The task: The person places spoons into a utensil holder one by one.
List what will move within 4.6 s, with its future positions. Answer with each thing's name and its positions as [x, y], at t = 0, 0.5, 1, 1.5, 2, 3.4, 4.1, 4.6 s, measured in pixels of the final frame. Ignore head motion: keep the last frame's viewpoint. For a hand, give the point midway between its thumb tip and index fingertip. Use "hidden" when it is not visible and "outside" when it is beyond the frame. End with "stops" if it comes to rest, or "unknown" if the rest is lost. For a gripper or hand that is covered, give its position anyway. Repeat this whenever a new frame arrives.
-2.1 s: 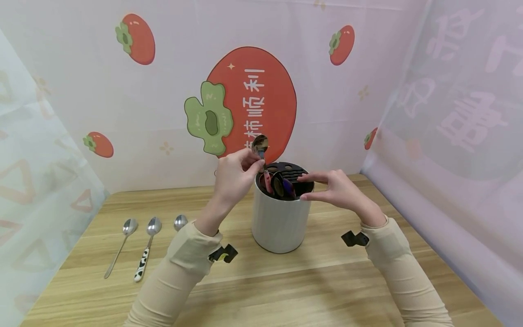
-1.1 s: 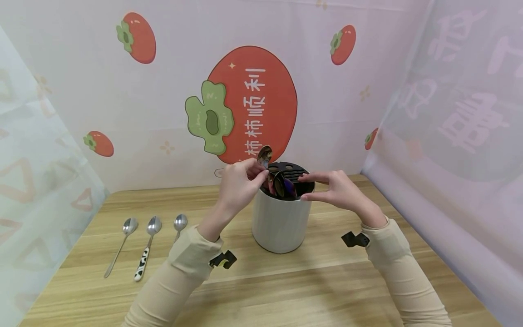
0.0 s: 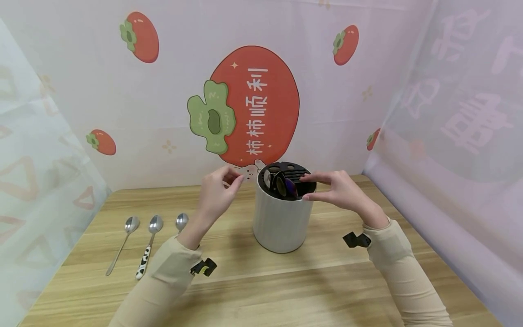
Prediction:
white-handled spoon: [180, 230] [180, 230] [180, 230] [180, 230] [180, 230] [180, 230] [178, 243] [180, 243]
left hand: [242, 178] [225, 186] [215, 194] [205, 203] [195, 213] [178, 232] stops

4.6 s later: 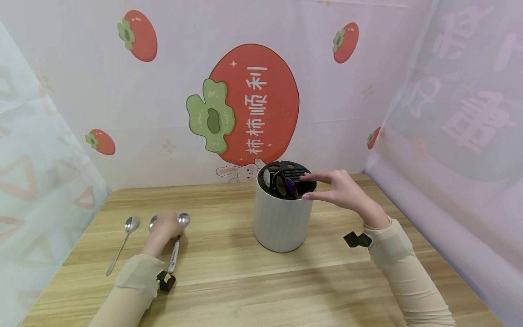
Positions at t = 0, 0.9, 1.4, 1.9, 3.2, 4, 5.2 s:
white-handled spoon: [177, 243] [178, 242] [180, 241] [182, 240] [198, 225] [211, 211] [234, 183]
left hand: [178, 235] [181, 236] [181, 234] [183, 231] [203, 213] [215, 201] [234, 174]

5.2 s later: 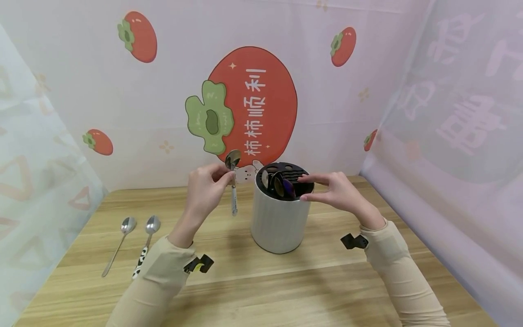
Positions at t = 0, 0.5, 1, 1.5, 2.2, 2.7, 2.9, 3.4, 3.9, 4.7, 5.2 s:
white-handled spoon: [234, 183] [239, 175] [242, 163] [248, 158] [257, 160] [262, 165] [263, 166] [263, 169] [264, 172] [265, 176] [265, 180]
left hand: [233, 175] [236, 166] [239, 155] [245, 151] [256, 152] [260, 157] [261, 157] [261, 162] [261, 165] [263, 175] [261, 179]

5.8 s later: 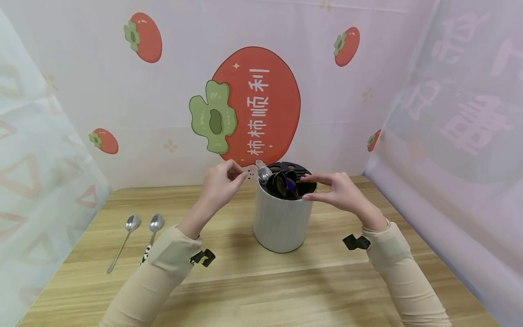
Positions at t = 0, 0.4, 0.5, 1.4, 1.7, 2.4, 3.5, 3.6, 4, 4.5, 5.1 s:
left hand: [244, 176] [232, 180] [229, 181] [200, 193] [191, 197] [172, 209] [149, 234] [148, 235] [149, 238] stops

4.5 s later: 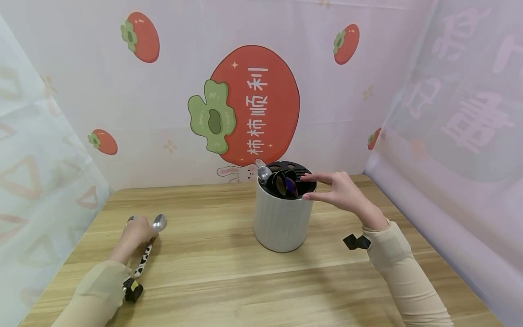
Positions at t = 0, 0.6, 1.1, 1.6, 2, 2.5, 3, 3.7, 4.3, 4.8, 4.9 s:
cow-print-handled spoon: [149, 246] [149, 245] [152, 244] [153, 244] [154, 244] [152, 244] [153, 239] [164, 229] [173, 222] [177, 218] [178, 218]
left hand: [149, 239] [150, 239] [151, 238] [153, 238] [154, 238] [153, 237] [156, 228] [166, 215] [175, 206] [183, 200] [184, 200]

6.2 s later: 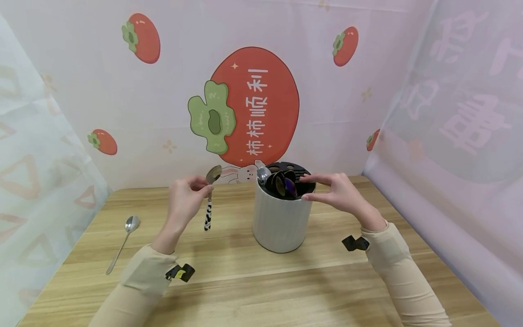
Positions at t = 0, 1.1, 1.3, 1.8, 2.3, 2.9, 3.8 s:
cow-print-handled spoon: [210, 199] [231, 185] [234, 182] [244, 172] [250, 167] [259, 161] [266, 158]
left hand: [210, 187] [232, 173] [235, 170] [243, 159] [250, 154] [259, 149] [268, 145]

